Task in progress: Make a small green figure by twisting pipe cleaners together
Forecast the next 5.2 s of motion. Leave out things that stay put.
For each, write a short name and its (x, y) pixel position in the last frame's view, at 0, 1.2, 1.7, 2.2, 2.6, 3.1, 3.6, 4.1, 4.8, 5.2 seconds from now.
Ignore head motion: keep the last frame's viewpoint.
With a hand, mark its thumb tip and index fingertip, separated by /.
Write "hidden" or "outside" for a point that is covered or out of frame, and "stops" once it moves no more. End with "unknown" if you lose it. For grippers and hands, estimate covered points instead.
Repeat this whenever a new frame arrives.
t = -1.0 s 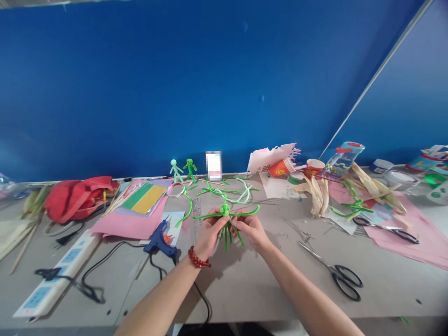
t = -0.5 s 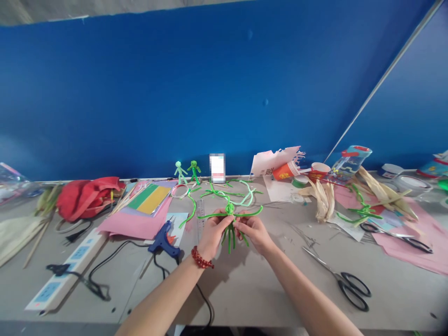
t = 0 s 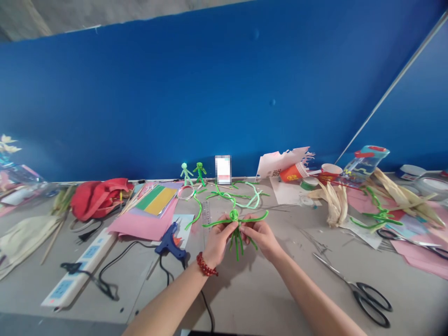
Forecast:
left hand: (239, 223)/(236, 223) (232, 224)/(232, 224) (232, 224)/(231, 223) (231, 223)/(231, 222) (234, 224)/(232, 224) (234, 224)/(233, 224) (233, 225)/(232, 222) (234, 227)/(233, 225) (229, 223)/(227, 221) (230, 223)/(227, 222)
right hand: (239, 227)/(243, 229) (239, 227)/(240, 230) (239, 227)/(240, 231) (241, 226)/(241, 230) (240, 226)/(241, 229) (239, 227)/(240, 230) (236, 230)/(239, 232) (239, 226)/(241, 234) (249, 217)/(251, 231) (259, 212)/(256, 228)

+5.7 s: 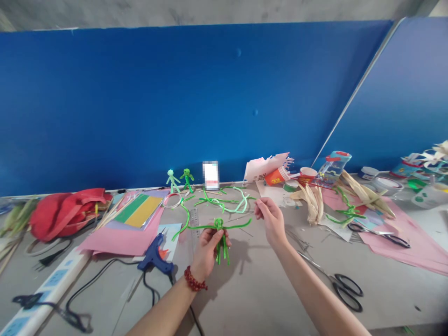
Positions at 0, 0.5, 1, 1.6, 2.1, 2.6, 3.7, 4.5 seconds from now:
green pipe cleaner figure: (220, 231) (226, 237) (224, 236) (224, 236) (224, 232) (230, 236) stops
long green pipe cleaner: hidden hidden hidden (220, 187) (246, 210) (251, 210) (255, 209) (255, 209)
left hand: (224, 230)/(221, 230) (229, 238)/(227, 237) (227, 236)/(226, 234) (227, 235)/(224, 233) (229, 232)/(223, 233) (234, 238)/(229, 238) (232, 239)/(232, 243) (231, 236)/(230, 241)
right hand: (258, 199)/(255, 204) (227, 205)/(220, 201) (220, 213)/(214, 215) (219, 187)/(213, 186) (230, 213)/(226, 215) (231, 226)/(230, 232) (231, 230)/(234, 234) (231, 232)/(233, 238)

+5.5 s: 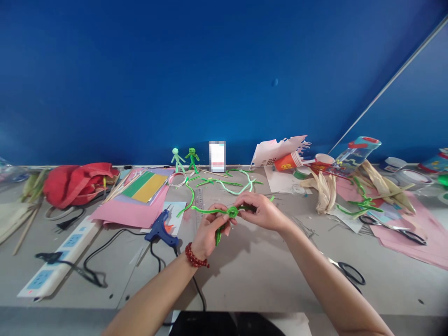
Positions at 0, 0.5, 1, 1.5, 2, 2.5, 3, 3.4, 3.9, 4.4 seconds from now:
green pipe cleaner figure: (230, 216) (228, 213) (224, 208) (223, 207) (227, 209) (227, 211) (204, 198) (178, 196) (86, 211) (150, 190)
long green pipe cleaner: (252, 208) (248, 209) (244, 211) (241, 210) (244, 209) (246, 207) (239, 199) (222, 201) (171, 198) (199, 174)
blue hot glue gun: (159, 229) (159, 229) (159, 229) (159, 229) (159, 229) (159, 229) (159, 229) (159, 229) (158, 228) (238, 225)
left hand: (229, 215)/(227, 213) (227, 213)/(224, 209) (221, 207)/(219, 206) (223, 208)/(219, 205) (227, 210)/(225, 208) (230, 212)/(227, 211) (203, 198)/(201, 199) (179, 196)/(180, 198) (89, 208)/(90, 211) (152, 191)/(155, 193)
right hand: (240, 212)/(235, 212) (236, 210)/(233, 210) (238, 209)/(234, 211) (230, 210)/(228, 207) (235, 210)/(231, 212) (235, 207)/(234, 211) (229, 241)/(221, 240) (194, 230)/(190, 226) (162, 241)/(165, 225) (243, 239)/(230, 237)

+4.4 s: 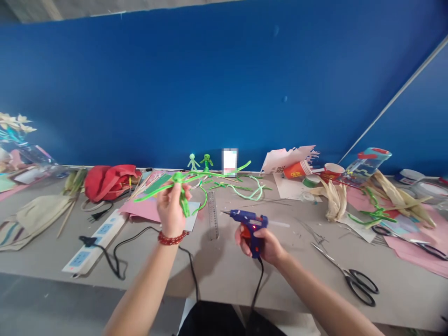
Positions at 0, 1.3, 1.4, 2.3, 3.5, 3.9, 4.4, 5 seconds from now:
green pipe cleaner figure: (179, 185) (176, 199) (176, 199) (174, 200) (220, 199) (226, 202) stops
long green pipe cleaner: (218, 175) (204, 203) (206, 203) (203, 199) (248, 197) (249, 199) (246, 197) (245, 196)
blue hot glue gun: (250, 223) (196, 222) (196, 226) (197, 235) (250, 221) (256, 223) (251, 223) (250, 222)
left hand: (181, 186)/(182, 188) (178, 196)/(177, 200) (179, 197)/(177, 200) (177, 198)/(175, 201) (221, 197)/(220, 200) (228, 201)/(225, 202) stops
right hand: (255, 234)/(243, 233) (199, 229)/(198, 224) (199, 233)/(199, 226) (207, 236)/(203, 231) (246, 229)/(243, 228) (253, 231)/(252, 230) (250, 230)/(251, 229) (248, 229)/(251, 229)

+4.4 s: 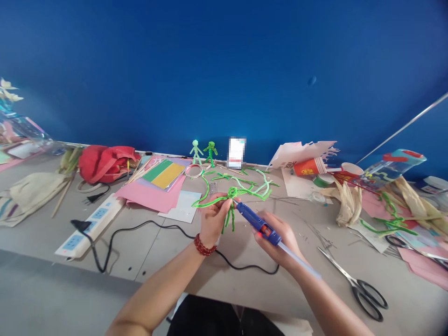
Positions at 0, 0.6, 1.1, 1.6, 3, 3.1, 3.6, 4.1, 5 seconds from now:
green pipe cleaner figure: (232, 199) (232, 199) (232, 199) (231, 199) (210, 185) (188, 179) (150, 165) (147, 168) (233, 194)
long green pipe cleaner: (255, 195) (253, 193) (254, 195) (255, 195) (241, 180) (221, 164) (203, 152) (200, 159) (267, 196)
blue hot glue gun: (258, 224) (256, 222) (256, 222) (256, 221) (265, 225) (258, 226) (185, 216) (174, 214) (176, 215)
left hand: (232, 199)/(230, 197) (233, 198)/(230, 198) (234, 198)/(230, 198) (232, 198)/(230, 197) (212, 185)/(212, 187) (190, 179)/(193, 179) (153, 164)/(159, 166) (148, 168)/(154, 168) (233, 194)/(232, 194)
right hand: (256, 232)/(257, 231) (254, 229)/(257, 230) (255, 229)/(259, 232) (254, 228)/(258, 230) (260, 232)/(260, 231) (256, 234)/(256, 231) (196, 219)/(192, 215) (182, 213)/(182, 207) (258, 212)/(255, 217)

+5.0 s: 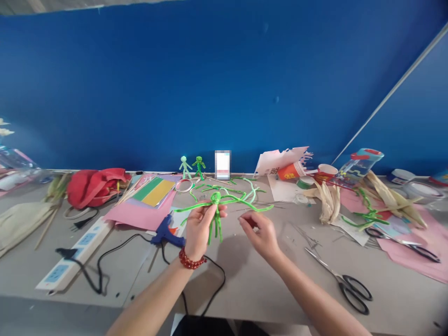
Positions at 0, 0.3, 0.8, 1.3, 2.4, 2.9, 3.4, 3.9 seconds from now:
green pipe cleaner figure: (216, 204) (236, 209) (239, 216) (238, 217) (233, 212) stops
long green pipe cleaner: (246, 203) (259, 211) (257, 215) (258, 215) (262, 216) (266, 218) (260, 220) (257, 222)
left hand: (215, 204)/(215, 204) (235, 211)/(233, 210) (236, 219)/(235, 216) (236, 219)/(236, 217) (233, 212)/(230, 211) (234, 212)/(231, 214) (231, 212)/(231, 212) (229, 211)/(227, 213)
right hand: (241, 219)/(239, 224) (243, 217)/(242, 210) (242, 219)/(241, 217) (242, 218)/(241, 217) (245, 208)/(242, 210) (244, 210)/(243, 216) (247, 212)/(244, 217) (247, 213)/(242, 217)

